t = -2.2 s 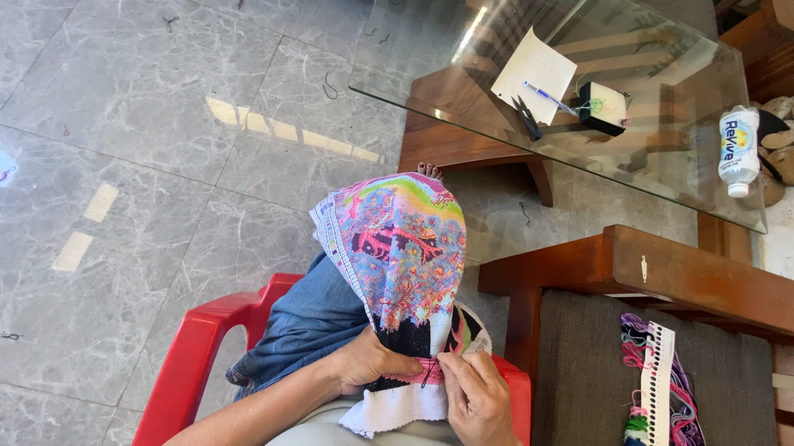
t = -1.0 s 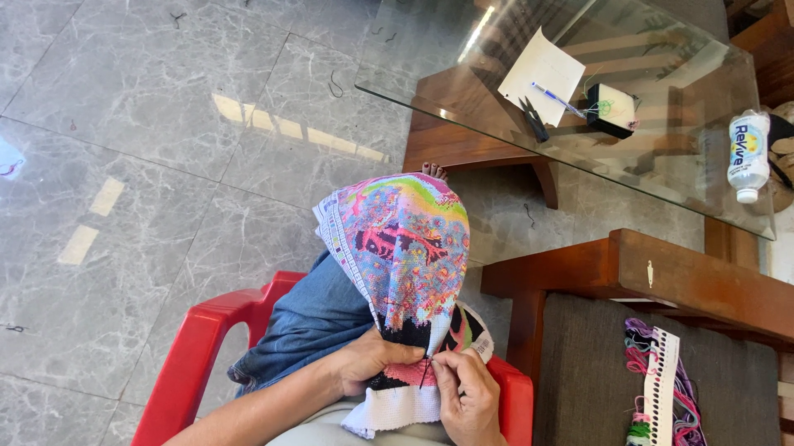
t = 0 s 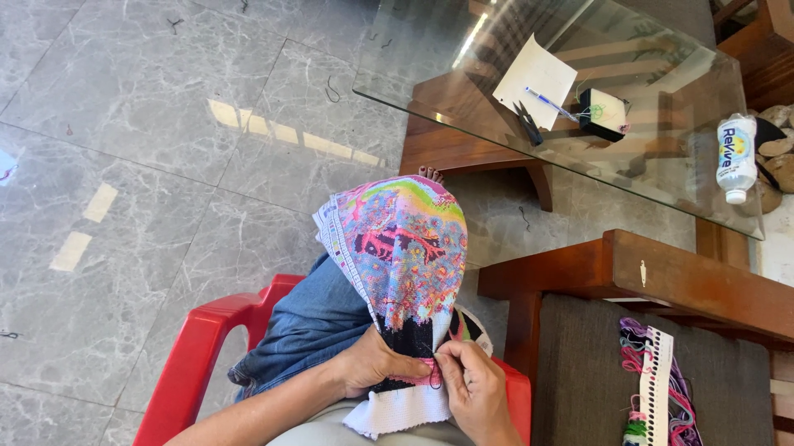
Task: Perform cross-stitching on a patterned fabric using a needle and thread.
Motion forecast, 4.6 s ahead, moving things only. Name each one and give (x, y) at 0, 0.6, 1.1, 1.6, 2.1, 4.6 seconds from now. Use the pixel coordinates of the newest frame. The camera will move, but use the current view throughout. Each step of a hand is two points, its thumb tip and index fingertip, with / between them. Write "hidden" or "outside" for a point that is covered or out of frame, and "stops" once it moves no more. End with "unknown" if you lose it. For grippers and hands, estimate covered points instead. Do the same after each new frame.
needle with black thread: (432, 352) (444, 302) (455, 352) (435, 356) (434, 355) hidden
left hand: (433, 372)/(440, 340) (432, 374)/(438, 346) (429, 374)/(437, 342) (429, 369)/(438, 341) (425, 358)/(429, 331) (438, 357)/(439, 341)
right hand: (444, 356)/(442, 360) (451, 296)/(447, 306) (472, 344)/(466, 345) (444, 361)/(438, 353) (444, 358)/(438, 354) (426, 423)/(417, 416)

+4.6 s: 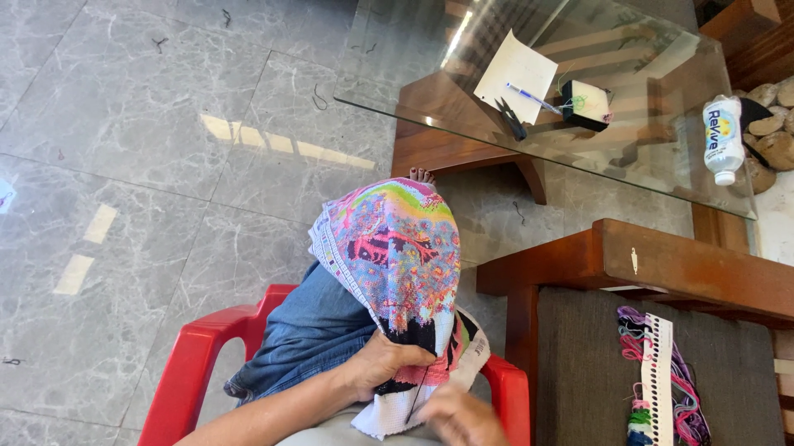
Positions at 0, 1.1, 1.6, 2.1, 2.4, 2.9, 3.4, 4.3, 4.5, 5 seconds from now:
needle with black thread: hidden (441, 357) (439, 356) (435, 356) (438, 360) (427, 350) (449, 283) (436, 356) stops
left hand: (434, 357)/(435, 341) (433, 363)/(438, 337) (432, 354)/(437, 340) (431, 356)/(436, 339) (437, 366)/(444, 345) (437, 375)/(440, 345) (431, 380)/(445, 353) (428, 374)/(434, 350) (430, 374)/(436, 351) (427, 357)/(435, 332)
right hand: (425, 424)/(416, 417) (456, 364)/(448, 352) (446, 362)/(445, 361) (444, 359)/(440, 360) (447, 362)/(445, 361) (430, 353)/(430, 347) (459, 260)/(456, 270) (448, 361)/(443, 350) (451, 362)/(443, 350) (444, 356)/(439, 350)

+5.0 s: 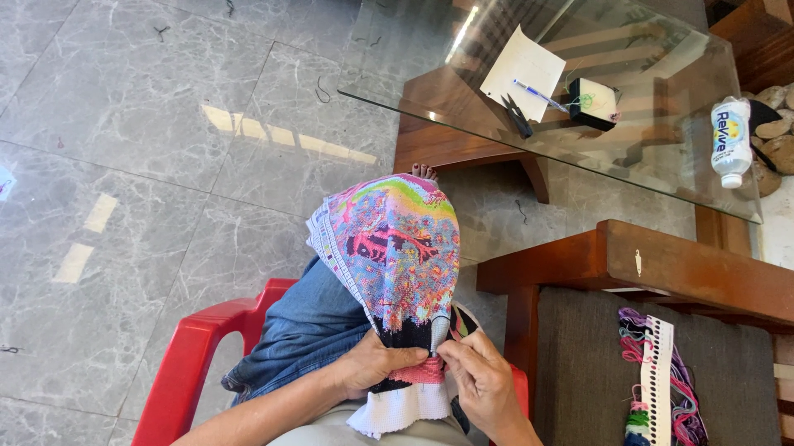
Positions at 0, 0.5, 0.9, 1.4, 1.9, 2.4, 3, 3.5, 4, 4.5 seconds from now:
left hand: (428, 355)/(436, 330) (429, 356)/(438, 332) (436, 372)/(446, 342) (436, 370)/(443, 341) (431, 370)/(437, 345) (439, 373)/(450, 340) (442, 374)/(452, 337) (433, 348)/(439, 333) (427, 351)/(432, 342) (433, 357)/(440, 335)
right hand: (445, 355)/(440, 349) (443, 354)/(439, 351) (443, 362)/(440, 350) (424, 402)/(419, 395) (429, 421)/(430, 424) (451, 363)/(449, 350) (460, 361)/(447, 353) (451, 359)/(446, 354) (443, 360)/(439, 355) (448, 358)/(446, 351)

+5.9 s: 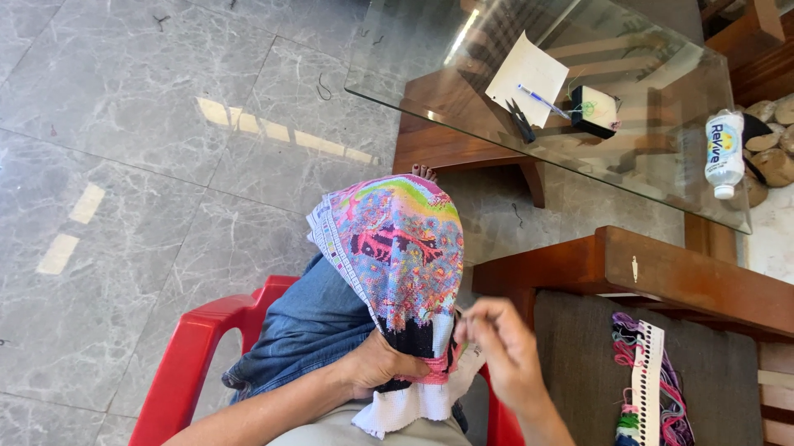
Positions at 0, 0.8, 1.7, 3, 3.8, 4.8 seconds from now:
needle with black thread: (459, 315) (439, 350) (436, 350) (422, 350) hidden (446, 352)
left hand: (436, 373)/(444, 350) (435, 370)/(441, 344) (430, 353)/(437, 331) (440, 373)/(444, 338) stops
right hand: (475, 326)/(461, 320) (452, 357)/(444, 346) (448, 354)/(442, 345) (441, 349)/(431, 347) (452, 409)/(445, 397) (459, 358)/(451, 347)

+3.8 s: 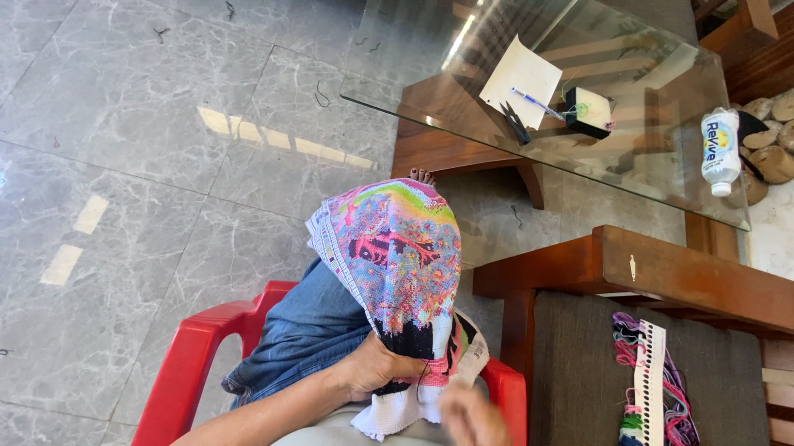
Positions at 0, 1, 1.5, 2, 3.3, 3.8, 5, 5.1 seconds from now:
needle with black thread: hidden (442, 356) (442, 357) (434, 356) (424, 337) (474, 326) (438, 352) (438, 352)
right hand: (450, 414)/(443, 402) (455, 363)/(446, 352) (451, 362)/(445, 357) (443, 364)/(438, 354) (431, 343)/(431, 343) (484, 309)/(476, 313) (456, 359)/(444, 347) (452, 358)/(442, 347)

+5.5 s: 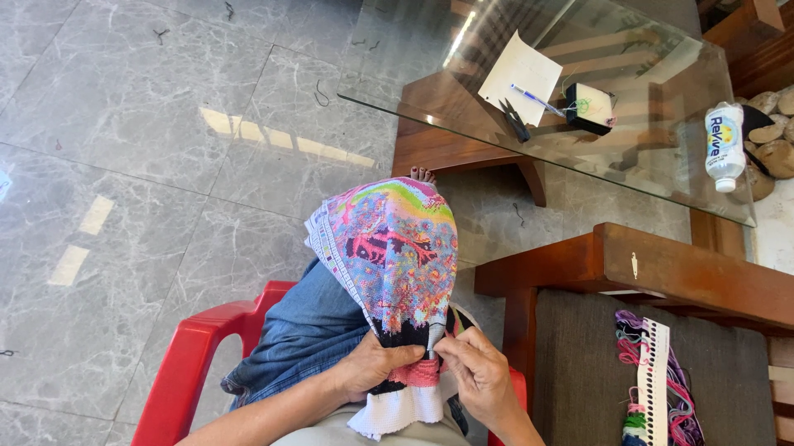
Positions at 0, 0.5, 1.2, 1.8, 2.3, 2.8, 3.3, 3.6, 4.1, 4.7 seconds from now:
left hand: (424, 351)/(431, 327) (432, 366)/(441, 337) (434, 365)/(435, 342) (433, 365)/(438, 341) (435, 367)/(439, 339) (435, 366)/(438, 335) (435, 357)/(437, 333) (430, 349)/(436, 334) (427, 350)/(432, 341) (437, 368)/(445, 337)
right hand: (442, 353)/(436, 345) (451, 354)/(442, 346) (428, 400)/(427, 395) (441, 393)/(434, 380) (450, 360)/(447, 349) (456, 358)/(445, 351) (450, 357)/(444, 351) (446, 358)/(441, 352) stops

